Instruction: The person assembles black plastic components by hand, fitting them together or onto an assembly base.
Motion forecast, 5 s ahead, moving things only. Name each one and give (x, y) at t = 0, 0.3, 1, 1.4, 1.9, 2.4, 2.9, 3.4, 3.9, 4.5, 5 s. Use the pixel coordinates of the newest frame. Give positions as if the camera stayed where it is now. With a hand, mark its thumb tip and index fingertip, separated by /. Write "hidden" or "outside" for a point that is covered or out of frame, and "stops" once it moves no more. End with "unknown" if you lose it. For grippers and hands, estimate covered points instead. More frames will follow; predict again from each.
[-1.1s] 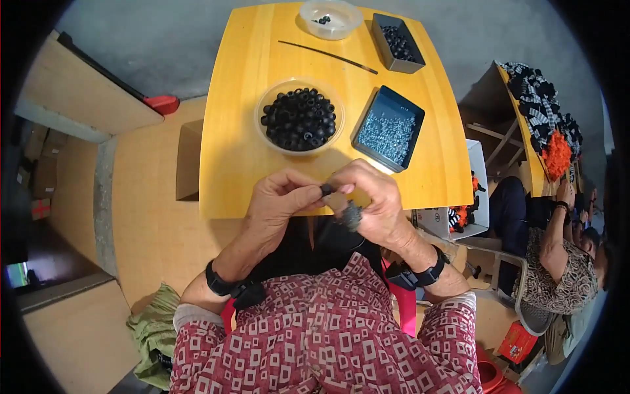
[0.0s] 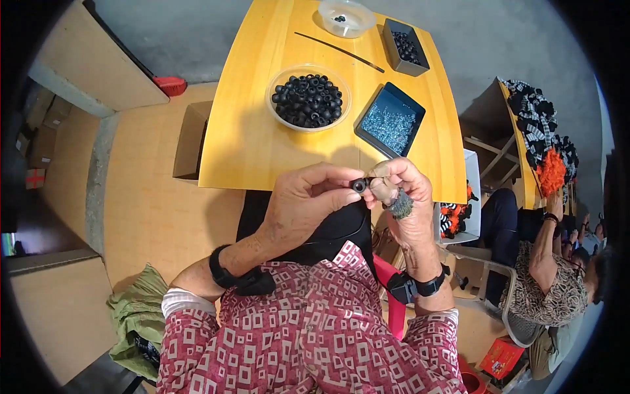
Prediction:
round black plastic cap: (358, 184) (352, 181) (304, 153) (306, 155) (309, 157) (317, 162) (354, 190) (352, 196) (320, 202) (319, 195) (338, 206)
small black plastic insert: (369, 181) (362, 180) (338, 157) (327, 148) (327, 148) (327, 148) (327, 148) (327, 148) (327, 148) (340, 171) (353, 196)
tiny metal spring: hidden hidden hidden hidden hidden hidden (361, 186) (341, 194) (322, 200) (320, 193) (340, 205)
left hand: (351, 198)/(356, 173) (349, 194)/(354, 172) (303, 155)/(302, 150) (304, 157)/(303, 151) (307, 158)/(306, 152) (312, 164)/(313, 156) (343, 193)/(350, 180) (339, 196)/(343, 187) (310, 202)/(315, 192) (306, 195)/(313, 186) (324, 206)/(336, 193)
right hand: (379, 178)/(377, 173) (370, 182)/(371, 174) (335, 160)/(329, 146) (400, 126)/(399, 114) (392, 109)/(386, 102) (396, 111)/(392, 101) (364, 193)/(371, 184) (359, 211)/(365, 198) (350, 163)/(343, 149) (339, 163)/(335, 157) (363, 197)/(358, 183)

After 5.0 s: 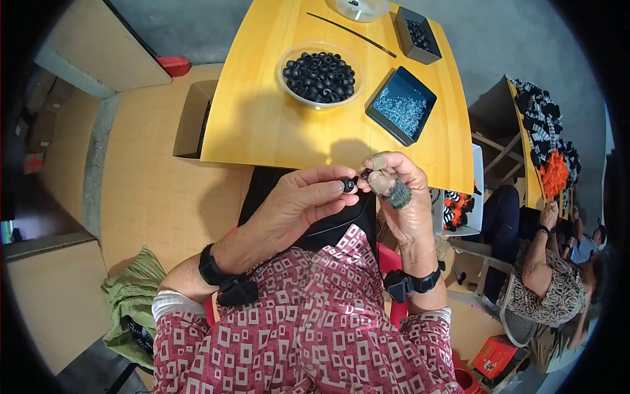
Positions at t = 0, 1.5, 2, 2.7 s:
round black plastic cap: (348, 184) (367, 200) (365, 191) (365, 201)
small black plastic insert: (365, 174) (373, 200) hidden hidden
left hand: (334, 183)/(346, 172) (356, 201)/(366, 187) (352, 192)/(359, 183) (354, 200)/(359, 193)
right hand: (375, 176)/(370, 162) (376, 209)/(382, 198) (362, 205)/(373, 185) (358, 208)/(368, 194)

